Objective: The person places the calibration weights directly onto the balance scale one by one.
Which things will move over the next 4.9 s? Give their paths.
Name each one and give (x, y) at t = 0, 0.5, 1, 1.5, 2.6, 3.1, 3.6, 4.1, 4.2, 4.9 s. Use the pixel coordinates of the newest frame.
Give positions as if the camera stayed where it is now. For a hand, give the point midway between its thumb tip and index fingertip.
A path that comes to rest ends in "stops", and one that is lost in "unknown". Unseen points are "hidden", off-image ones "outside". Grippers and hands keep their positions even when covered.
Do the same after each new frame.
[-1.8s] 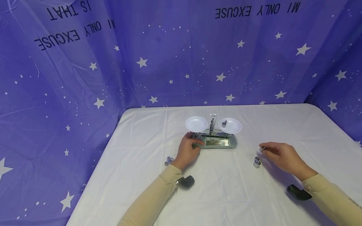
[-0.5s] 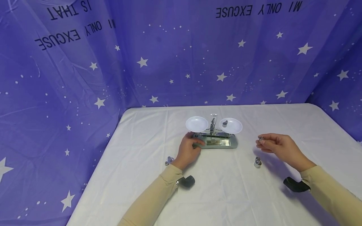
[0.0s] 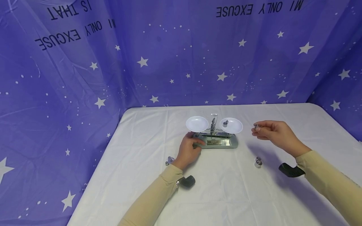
small silver calibration weight: (256, 126) (247, 116) (236, 115) (232, 119) (230, 122) stops
right hand: (256, 128) (246, 119) (236, 117) (232, 120) (231, 122) (232, 121) (252, 124) (261, 144) (260, 149) (258, 164)

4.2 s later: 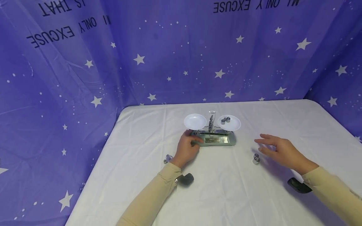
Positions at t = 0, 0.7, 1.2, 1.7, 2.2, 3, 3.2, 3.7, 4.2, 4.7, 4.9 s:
small silver calibration weight: (256, 161) (256, 161) (255, 160) (254, 156) (253, 150) (256, 141) (256, 140) (255, 137) (252, 127) (247, 113) (244, 112)
right hand: (258, 146) (256, 161) (256, 162) (255, 157) (255, 151) (254, 142) (255, 141) (254, 139) (251, 128) (245, 115) (244, 113)

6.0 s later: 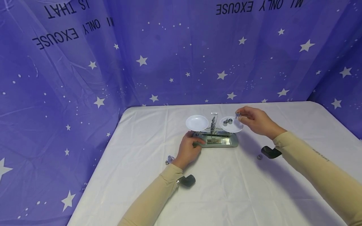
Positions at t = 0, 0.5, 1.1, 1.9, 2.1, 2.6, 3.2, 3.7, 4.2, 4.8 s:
right hand: (237, 116) (235, 120) (236, 121) (233, 119) (233, 118) (254, 124) (262, 142) (259, 155) (258, 159) (257, 158)

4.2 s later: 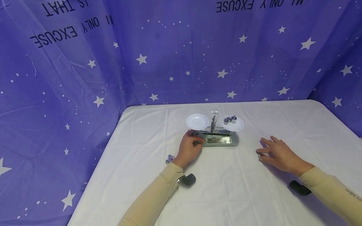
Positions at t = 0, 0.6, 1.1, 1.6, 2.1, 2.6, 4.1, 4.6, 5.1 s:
small silver calibration weight: (261, 155) (260, 154) (256, 147) (252, 143) (248, 138) (250, 129) (238, 115) (238, 118) (237, 121)
right hand: (259, 158) (258, 157) (255, 148) (251, 144) (247, 139) (249, 129) (238, 116) (237, 119) (237, 121)

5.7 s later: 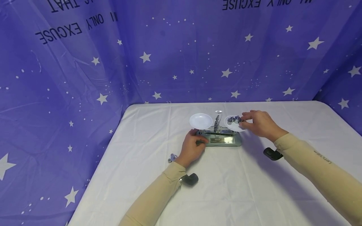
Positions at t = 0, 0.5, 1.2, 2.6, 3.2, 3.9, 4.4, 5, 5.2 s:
right hand: (241, 122) (243, 120) (267, 118) (263, 135) (244, 141) (233, 143) stops

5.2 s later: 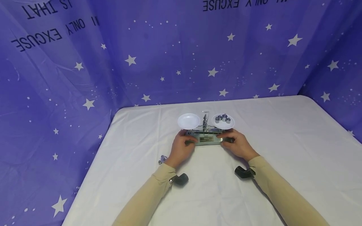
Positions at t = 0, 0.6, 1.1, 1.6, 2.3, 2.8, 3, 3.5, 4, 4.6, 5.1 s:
small silver calibration weight: (163, 158) (163, 158) (163, 158) (163, 158) (163, 158) (163, 158) (163, 158) (164, 159) (164, 160) (164, 157) (161, 151)
left hand: (194, 143) (194, 143) (193, 142) (186, 145) (162, 155) (165, 158) (165, 160) (164, 161) (164, 162) (165, 158) (163, 152)

